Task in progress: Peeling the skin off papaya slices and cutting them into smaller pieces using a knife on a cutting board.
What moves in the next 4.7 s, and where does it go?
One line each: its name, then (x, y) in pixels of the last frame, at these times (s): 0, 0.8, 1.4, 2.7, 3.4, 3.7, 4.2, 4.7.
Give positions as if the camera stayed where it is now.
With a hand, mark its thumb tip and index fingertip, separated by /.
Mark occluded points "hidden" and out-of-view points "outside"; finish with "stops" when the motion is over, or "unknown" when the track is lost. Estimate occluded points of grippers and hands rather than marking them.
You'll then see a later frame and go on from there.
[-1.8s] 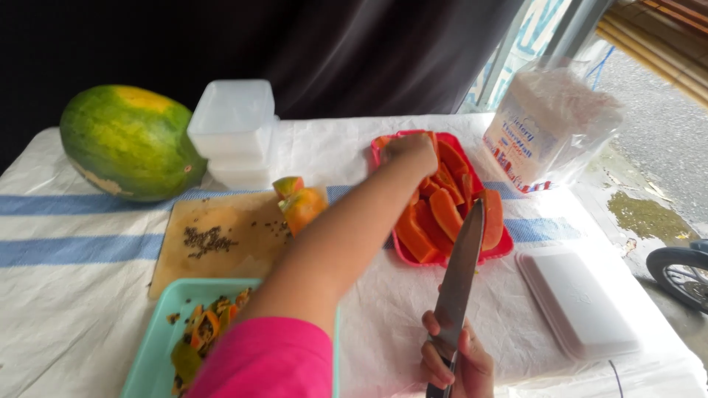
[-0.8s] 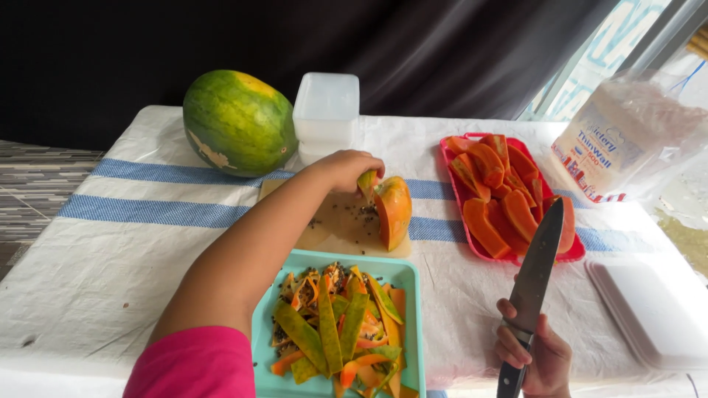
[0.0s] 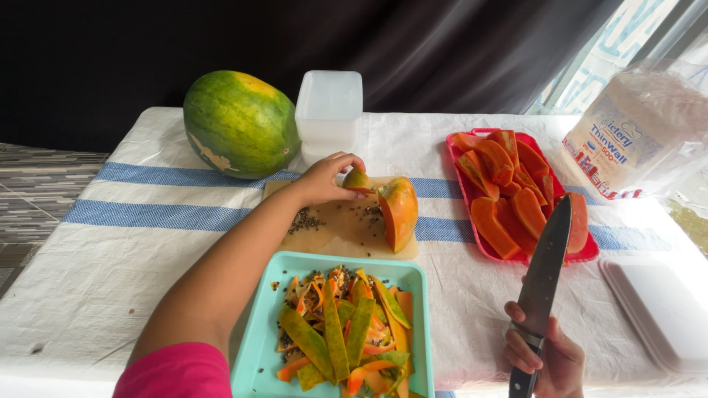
large kitchen knife with black handle: (541, 296) (540, 300) (532, 304) (370, 355) (367, 363) (367, 360) (364, 357) (368, 335)
papaya slice: (357, 181) (353, 192) (322, 182) (312, 271) (305, 275) (306, 273) (311, 280) (317, 290)
left hand: (362, 197)/(362, 176) (368, 209)/(356, 185) (329, 185)/(313, 168) (284, 246)/(315, 250) (279, 249)/(313, 253) (282, 251)/(311, 249) (287, 251)/(317, 248) (297, 256)/(329, 258)
right hand: (550, 322)/(523, 282) (550, 321)/(525, 283) (544, 322)/(519, 286) (385, 390)/(374, 334) outside/(370, 344) (384, 397)/(370, 341) (386, 392)/(369, 339) (389, 372)/(376, 327)

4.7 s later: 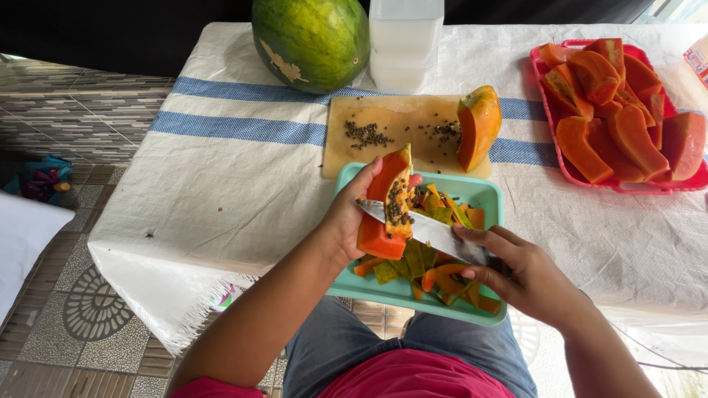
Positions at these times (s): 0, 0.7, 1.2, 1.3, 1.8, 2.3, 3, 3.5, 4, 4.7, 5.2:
large kitchen knife with black handle: (448, 240) (452, 234) (465, 228) (465, 227) (460, 229) (473, 242) (493, 217) (505, 223) (477, 248) (497, 235) (507, 242)
papaya slice: (386, 205) (385, 210) (380, 219) (380, 219) (366, 235) (366, 238) (366, 229) (364, 225) (364, 222) (367, 250) (385, 244)
left hand: (379, 160)/(410, 166) (381, 166)/(411, 172) (377, 172)/(398, 182) (377, 173)/(399, 180) (380, 189)/(399, 185) (381, 190)/(400, 185) (377, 186)/(387, 172) (368, 186)/(373, 169) (357, 183)/(370, 191) (378, 207)/(401, 205) (389, 201)/(417, 210)
right hand: (469, 273)/(457, 233) (473, 264)/(461, 228) (472, 258)/(468, 216) (472, 257)/(468, 214) (482, 256)/(460, 232) (482, 256)/(455, 235) (491, 241)/(491, 199) (506, 248)/(505, 199) (484, 273)/(477, 228) (495, 247)/(483, 211) (507, 261)/(496, 217)

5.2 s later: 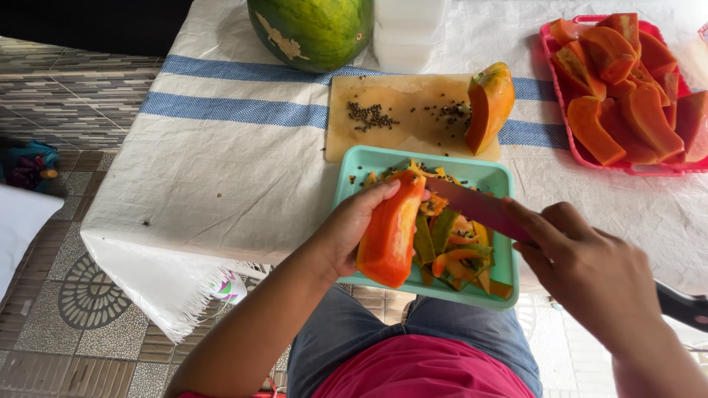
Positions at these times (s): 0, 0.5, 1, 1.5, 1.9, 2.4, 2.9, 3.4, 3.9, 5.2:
large kitchen knife with black handle: (520, 226) (522, 222) (513, 194) (472, 186) (446, 167) (490, 167) (447, 225) (425, 256) (414, 264) (416, 229)
papaya slice: (393, 229) (402, 236) (385, 226) (408, 226) (412, 232) (404, 209) (400, 194) (397, 190) (390, 193) (415, 213)
left hand: (397, 183)/(426, 194) (410, 191)/(439, 196) (395, 175)/(428, 180) (414, 186)/(427, 185) (426, 200)/(422, 181) (385, 163)/(413, 180) (372, 139)/(418, 146) (376, 142)/(396, 146) (369, 148)/(388, 153) (398, 156)/(431, 166)
right hand: (520, 245)/(509, 199) (521, 239)/(512, 195) (523, 233)/(520, 184) (473, 217)/(458, 182) (441, 196)/(456, 158) (476, 209)/(471, 174) (460, 261)/(441, 218) (443, 291)/(429, 228) (437, 297)/(424, 235) (455, 264)/(442, 200)

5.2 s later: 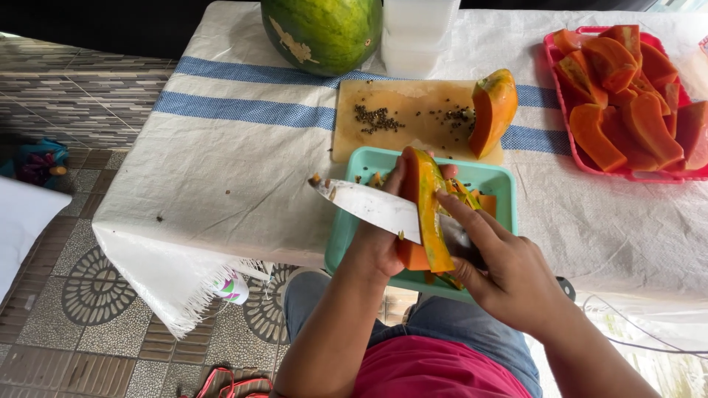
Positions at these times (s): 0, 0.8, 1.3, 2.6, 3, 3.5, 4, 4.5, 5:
large kitchen knife with black handle: (418, 224) (434, 200) (462, 181) (436, 143) (400, 265) (413, 266) (409, 266) (417, 249) (419, 240)
papaya slice: (418, 208) (423, 230) (417, 217) (350, 217) (385, 204) (389, 206) (383, 206) (387, 203) (387, 217)
left hand: (402, 153)/(434, 163) (420, 171)/(455, 179) (435, 170)/(449, 180) (337, 174)/(366, 173) (370, 156)/(408, 183) (379, 157)/(415, 181) (373, 156)/(397, 168) (374, 158)/(390, 158) (377, 165)/(394, 160)
right hand: (455, 259)/(444, 196) (456, 231)/(449, 175) (482, 217)/(444, 168) (451, 176)/(435, 135) (422, 294)/(410, 226) (433, 293)/(419, 224) (428, 296)/(414, 237) (430, 280)/(420, 219) (430, 272)/(423, 206)

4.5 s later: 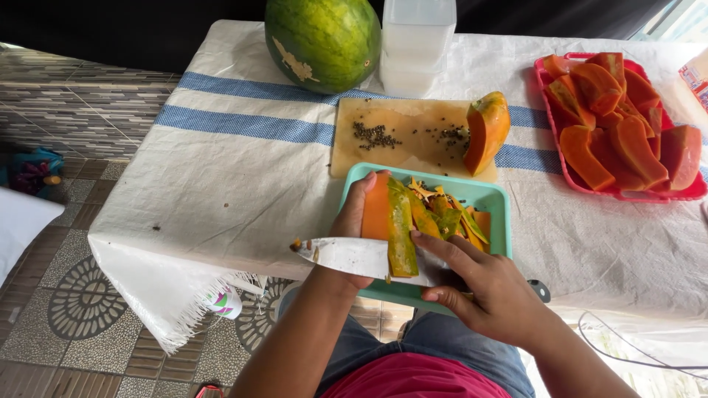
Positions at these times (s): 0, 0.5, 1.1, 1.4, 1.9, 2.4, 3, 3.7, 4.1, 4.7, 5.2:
large kitchen knife with black handle: (415, 264) (417, 256) (420, 234) (426, 224) (437, 214) (450, 193) (446, 183) (659, 222) (680, 237) (697, 244) (696, 240)
papaya slice: (386, 219) (387, 232) (390, 248) (394, 252) (401, 234) (402, 225) (357, 215) (523, 193) outside (707, 123) (701, 109)
left hand: (374, 175)/(389, 176) (377, 182)/(393, 178) (384, 191)/(403, 188) (390, 193)/(416, 186) (413, 245)/(424, 179) (404, 241)/(422, 195) (351, 217)/(387, 176) (530, 187)/(534, 166) (688, 104)/(681, 52) (645, 125)/(694, 116) (659, 111)/(698, 113)
right hand: (428, 295)/(418, 235) (427, 287)/(421, 223) (436, 265)/(423, 210) (441, 258)/(428, 207) (450, 244)/(437, 193) (462, 204)/(440, 181) (445, 201)/(432, 170) (679, 229)/(648, 195) (693, 269)/(658, 224) (703, 280)/(670, 239) (700, 277)/(667, 235)

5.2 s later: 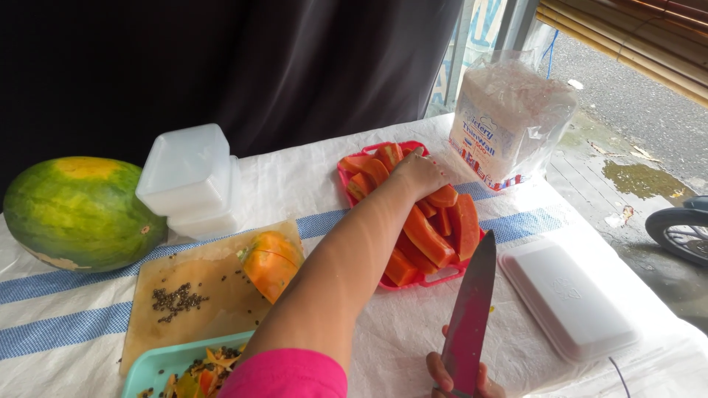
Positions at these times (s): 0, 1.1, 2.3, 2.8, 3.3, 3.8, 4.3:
large kitchen knife with black handle: (468, 326) (434, 349) (367, 351) (323, 328) (317, 324) (315, 313) (309, 302)
papaya slice: (438, 191) (392, 205) stops
left hand: (427, 189)/(457, 181) (287, 281)/(239, 240) (285, 273)/(248, 233) (271, 278)/(242, 239) stops
right hand: (483, 370)/(446, 328) (448, 373)/(415, 333) (371, 374)/(355, 337) (311, 328)/(312, 312) (302, 320)/(305, 306) (300, 308)/(311, 290) (289, 313)/(297, 285)

